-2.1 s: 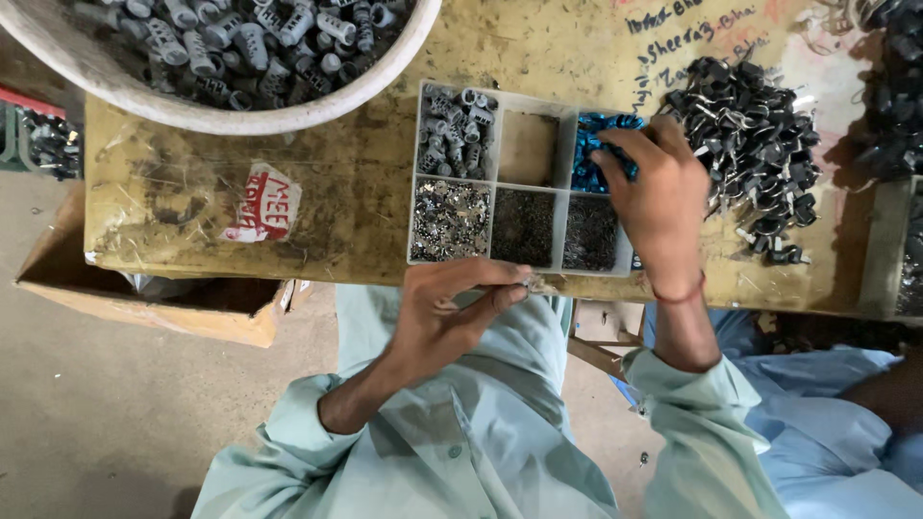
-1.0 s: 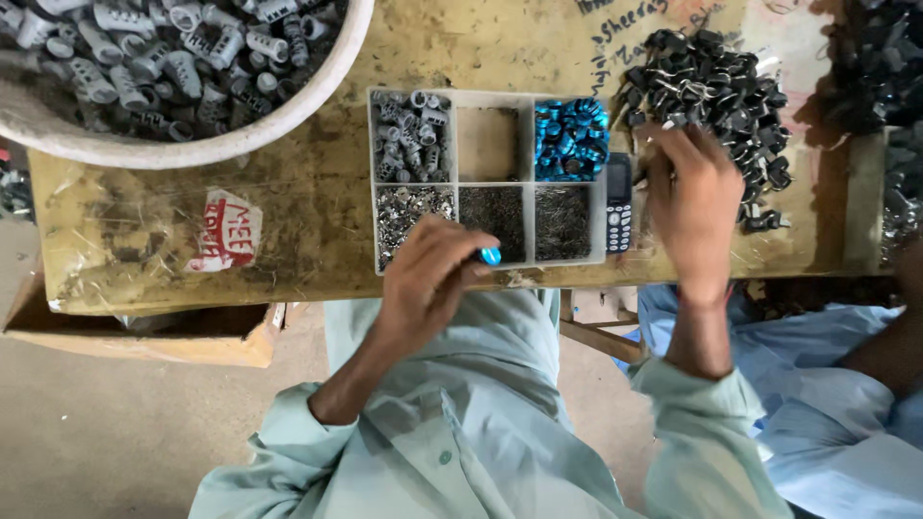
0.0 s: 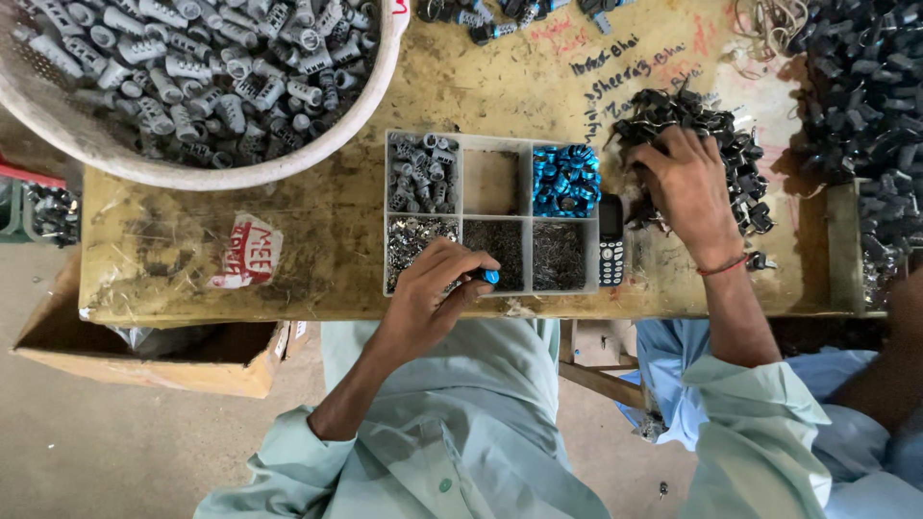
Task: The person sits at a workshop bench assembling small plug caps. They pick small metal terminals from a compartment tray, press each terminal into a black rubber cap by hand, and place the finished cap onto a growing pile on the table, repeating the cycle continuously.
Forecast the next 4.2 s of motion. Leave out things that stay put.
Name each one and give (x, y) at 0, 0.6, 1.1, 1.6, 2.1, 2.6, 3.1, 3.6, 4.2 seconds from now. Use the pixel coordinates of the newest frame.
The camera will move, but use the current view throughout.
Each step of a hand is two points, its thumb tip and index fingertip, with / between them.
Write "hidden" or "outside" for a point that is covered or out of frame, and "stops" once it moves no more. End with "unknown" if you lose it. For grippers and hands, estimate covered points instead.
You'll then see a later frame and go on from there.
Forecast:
grey lock cylinder: (477, 274) (497, 304) (543, 280) (592, 254) (643, 228) stops
shiny blue cap: (490, 277) (510, 305) (553, 283) (597, 261) (644, 238) stops
black-headed keys: hidden (569, 296) (612, 263) (653, 231) (650, 256) stops
left hand: (484, 287)/(490, 265) (501, 318)/(510, 291) (496, 340)/(512, 310) (444, 277)/(440, 265) (423, 280)/(413, 274) (417, 276)/(414, 267) (484, 286)/(493, 269) (493, 291)/(492, 276) (486, 299)/(489, 292)
right hand: (647, 173)/(636, 157) (587, 286)/(575, 282) (538, 325)/(527, 287) (662, 253)/(674, 225) (505, 279)/(487, 246) (491, 279)/(488, 265) (516, 277)/(504, 284) (508, 287)/(519, 274) (569, 274)/(575, 265)

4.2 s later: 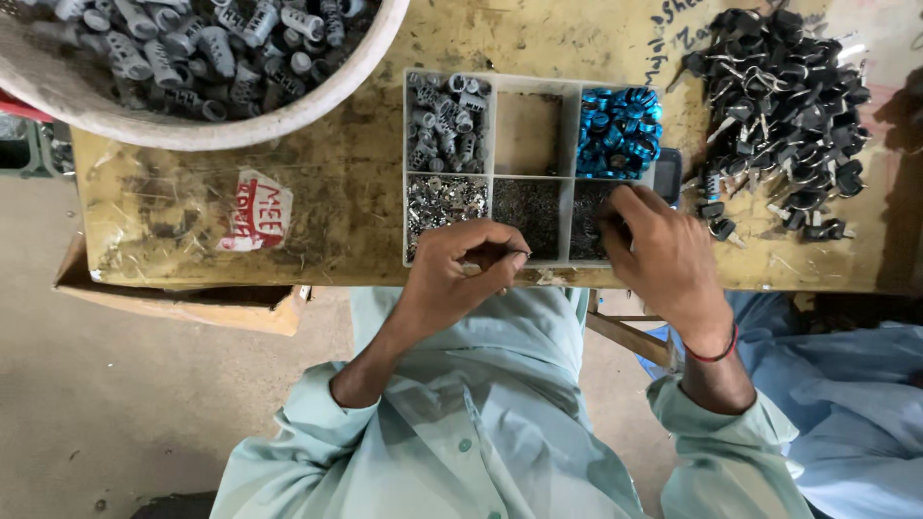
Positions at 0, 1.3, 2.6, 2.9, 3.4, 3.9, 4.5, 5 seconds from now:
small metal terminal: (522, 252) (523, 272) hidden hidden hidden hidden hidden hidden
left hand: (518, 258)/(521, 250) (511, 278)/(514, 273) (516, 288)/(508, 288) (516, 285)/(503, 289) (530, 285)/(522, 252) (521, 300)/(531, 273) (525, 314)/(536, 293) (518, 315)/(533, 294)
right hand: (612, 230)/(619, 220) (541, 265)/(534, 245) (559, 271)/(534, 258) (561, 275)/(533, 262) (539, 287)/(542, 255) (545, 289)/(557, 261) (574, 291)/(551, 268) (560, 287)/(553, 271)

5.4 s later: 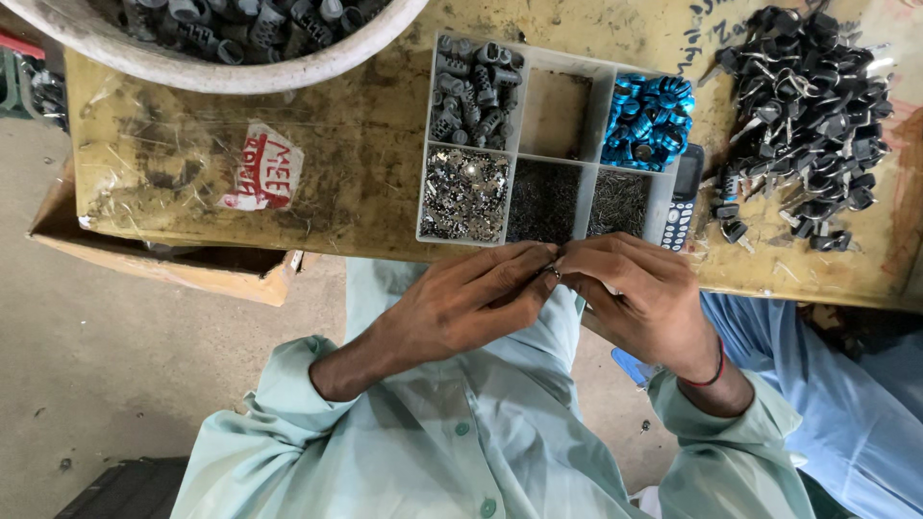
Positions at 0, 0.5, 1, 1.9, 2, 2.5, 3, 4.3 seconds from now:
grey lock cylinder: (554, 270) (551, 271) (554, 275) (564, 252) (573, 260) (567, 274) (559, 274) hidden
shiny blue cap: hidden hidden hidden (618, 240) (594, 264) (580, 275) (566, 274) (563, 279)
left hand: (529, 298)/(541, 284) (525, 307)/(545, 284) (514, 299)/(545, 284) (528, 280)/(559, 261) (537, 288)/(562, 271) (536, 308)/(553, 293) (535, 305)/(544, 290) (556, 289)/(569, 261)
right hand: (570, 278)/(571, 263) (579, 297)/(565, 265) (607, 267)/(627, 234) (636, 247)/(626, 222) (607, 278)/(599, 250) (598, 274)/(591, 257) (574, 271)/(577, 264) (581, 260)/(644, 261)

